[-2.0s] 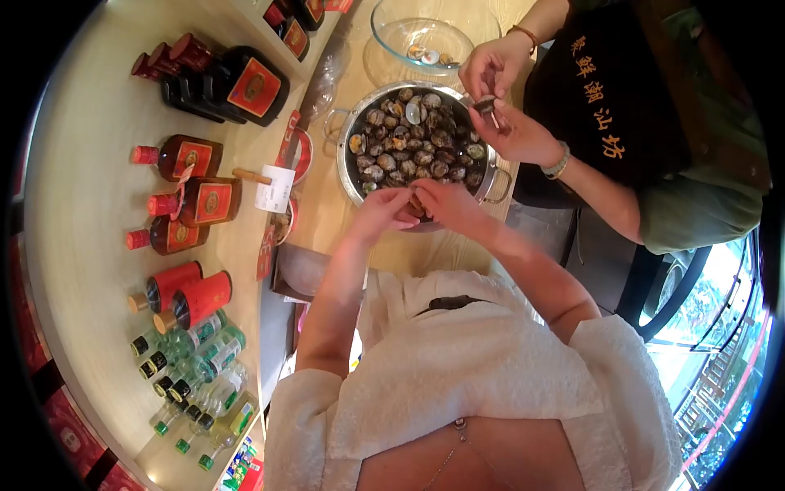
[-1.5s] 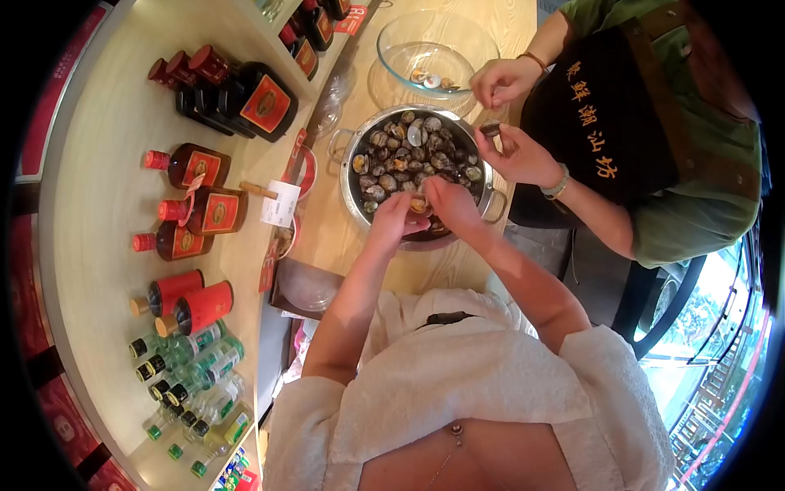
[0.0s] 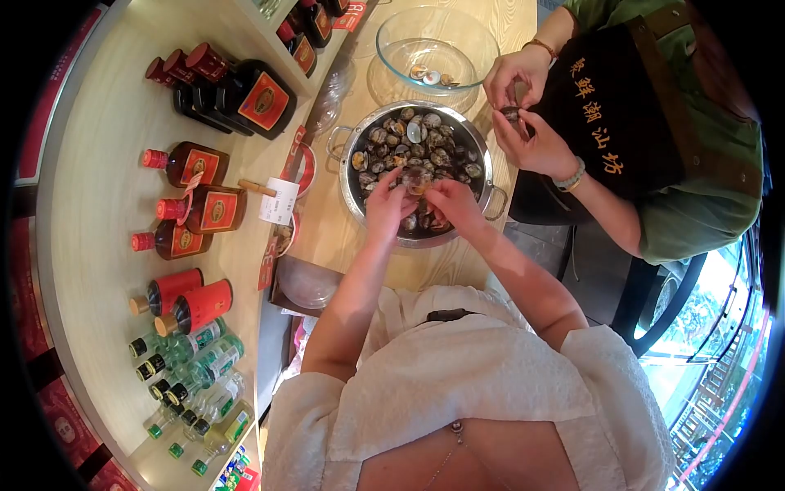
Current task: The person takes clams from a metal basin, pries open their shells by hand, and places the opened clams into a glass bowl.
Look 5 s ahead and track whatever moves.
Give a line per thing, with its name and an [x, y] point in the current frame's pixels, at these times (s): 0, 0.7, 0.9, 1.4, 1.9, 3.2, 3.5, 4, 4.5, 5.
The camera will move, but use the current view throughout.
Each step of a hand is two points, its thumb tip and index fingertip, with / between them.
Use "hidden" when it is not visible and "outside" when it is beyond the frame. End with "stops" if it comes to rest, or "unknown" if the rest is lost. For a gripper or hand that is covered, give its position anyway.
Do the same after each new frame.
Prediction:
clam with orange flesh: [416, 183] [420, 187] [419, 184] [422, 191] [420, 186] [411, 150] [400, 52] [403, 58] stops
left hand: [403, 185]/[402, 172] [406, 182]/[408, 171] [404, 182]/[406, 171] [409, 190]/[409, 177] [407, 186]/[410, 174] [389, 169]/[398, 160] [362, 179]/[374, 173] unknown
right hand: [427, 192]/[427, 198] [432, 188]/[435, 194] [434, 186]/[435, 192] [433, 192]/[438, 199] [444, 188]/[446, 191] [426, 149]/[435, 158] [408, 54]/[420, 63] [405, 58]/[414, 63] [401, 63]/[411, 69] [369, 154]/[381, 153]

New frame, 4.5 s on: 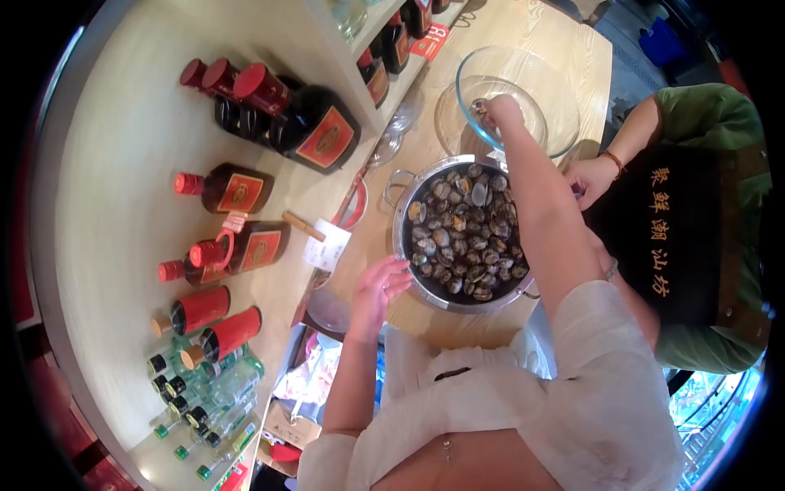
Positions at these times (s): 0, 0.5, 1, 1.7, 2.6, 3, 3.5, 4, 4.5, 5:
gaping clam with yellow flesh: [418, 212] [418, 212] [425, 217] [448, 229] [493, 149] [492, 88] [494, 91] stops
left hand: [388, 267]/[397, 257] [408, 264]/[414, 254] [415, 234]/[410, 226] [441, 236]/[441, 233] [435, 243]/[432, 233] [398, 258]/[397, 250] [411, 254]/[410, 245] [415, 270]/[416, 261] [418, 285]/[419, 277] [428, 279]/[430, 272]
right hand: [477, 108]/[486, 115] [429, 209]/[441, 209] [439, 214]/[449, 216] [460, 230]/[465, 224] [500, 146]/[497, 150] [498, 88]/[499, 95] [496, 85]/[499, 89] [496, 190]/[498, 189] [490, 213]/[488, 203] [469, 236]/[473, 226]

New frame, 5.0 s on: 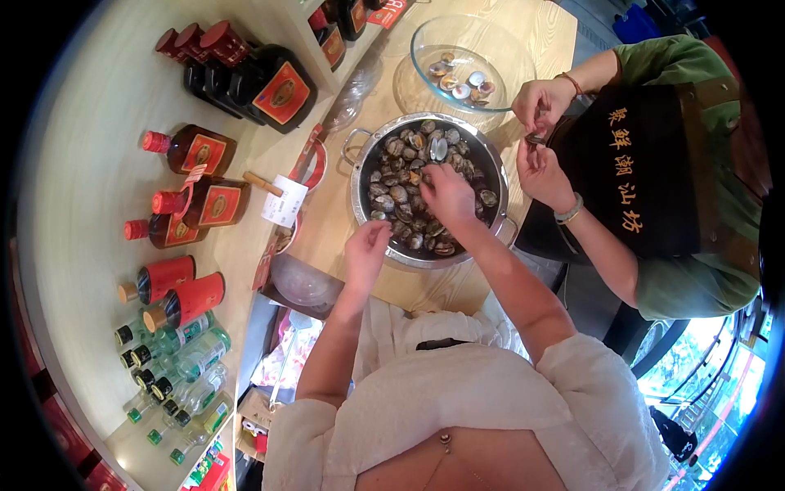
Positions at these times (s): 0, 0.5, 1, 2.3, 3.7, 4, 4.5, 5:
dark clam with orange flesh: [423, 178] [424, 173] [445, 146] [434, 150] [433, 159] [434, 154] [461, 113] [486, 61]
left hand: [386, 230]/[388, 224] [384, 227]/[385, 223] [383, 226]/[384, 219] [420, 164]/[413, 147] [427, 163]/[428, 155] [425, 162]/[426, 153] [458, 124]/[458, 116] [414, 137]/[419, 134]
right hand: [425, 186]/[428, 175] [429, 182]/[434, 172] [444, 153]/[449, 146] [446, 143]/[455, 144] [442, 163]/[438, 155] [449, 142]/[448, 135] [472, 108]/[473, 116] [489, 63]/[491, 61]

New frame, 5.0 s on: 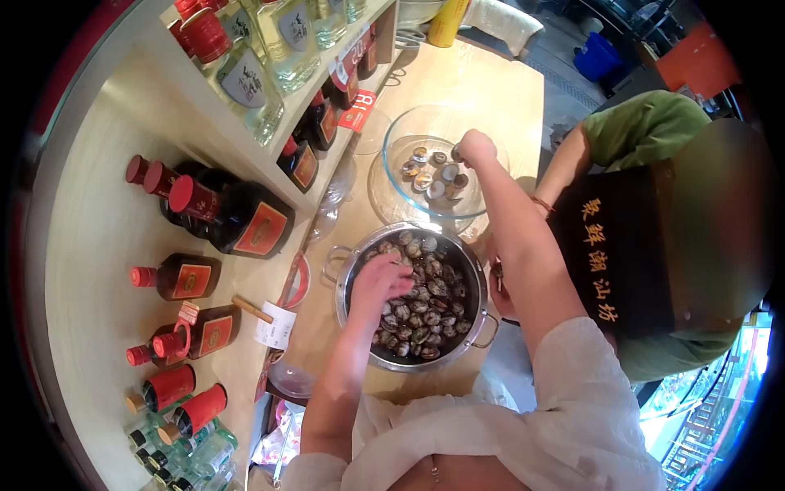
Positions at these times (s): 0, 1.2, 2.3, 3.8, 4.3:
small brown clam: hidden [404, 247] [398, 262] [423, 259] [418, 180]
left hand: [394, 267]/[398, 258] [343, 347]/[349, 335] [398, 271]/[393, 266] [418, 261]/[415, 264] [419, 180]/[415, 190]
right hand: [461, 157]/[463, 153] [409, 254]/[412, 254] [409, 266]/[414, 264] [434, 258]/[431, 257] [448, 291]/[445, 278]

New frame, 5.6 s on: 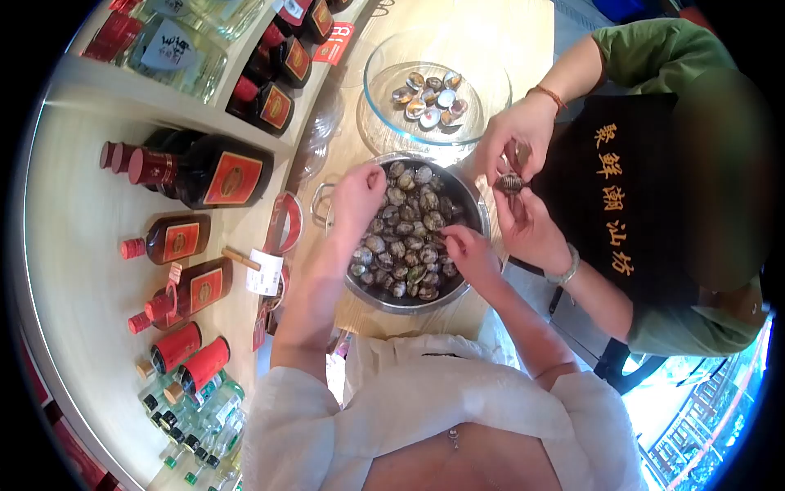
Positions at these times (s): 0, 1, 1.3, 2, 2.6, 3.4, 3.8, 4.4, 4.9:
pale-lined clam with yellow flesh: hidden [422, 211] [428, 213] [419, 218] [417, 210] [417, 101] [441, 118] hidden hidden
left hand: [379, 173]/[376, 170] [415, 247]/[412, 243] [410, 242]/[409, 238] [414, 226]/[410, 218] [410, 225]/[407, 216] [419, 109]/[414, 103] [433, 120]/[432, 119] stops
right hand: [451, 238]/[448, 231] [436, 228]/[426, 209] [436, 211]/[433, 218] [440, 216]/[437, 214] [421, 233]/[431, 235] [439, 239]/[445, 238] [480, 228]/[463, 215] [457, 234]/[458, 228] [488, 230]/[492, 224]

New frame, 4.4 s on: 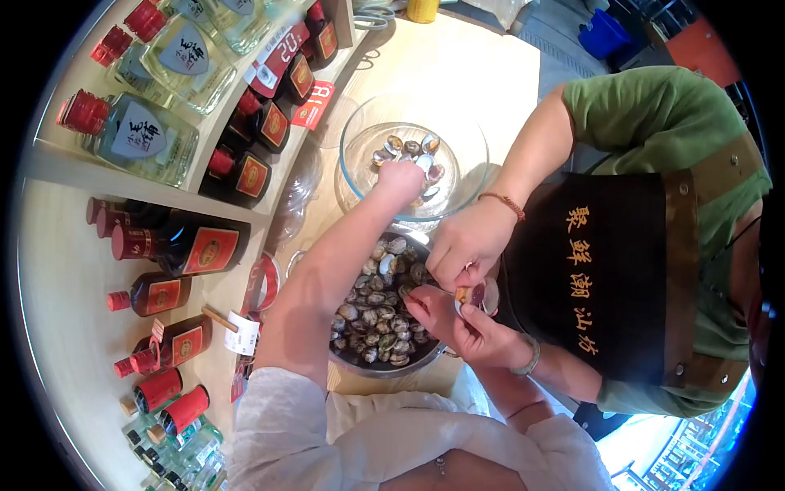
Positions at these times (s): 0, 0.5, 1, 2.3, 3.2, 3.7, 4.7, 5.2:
brown clam with tan flesh: hidden hidden hidden [391, 279] [395, 289] [386, 299] [381, 308] [382, 309]
left hand: [407, 191]/[409, 189] [412, 188]/[412, 187] [401, 176]/[397, 167] [383, 271]/[379, 271] [387, 283]/[393, 277] [377, 298]/[384, 292] [367, 306]/[375, 300] [368, 310]/[376, 295]
right hand: [427, 306]/[427, 302] [455, 308]/[459, 304] [404, 317]/[409, 311] [402, 273]/[405, 272] [407, 288]/[408, 284] [394, 300]/[398, 299] [404, 301]/[409, 300] [422, 282]/[428, 281]

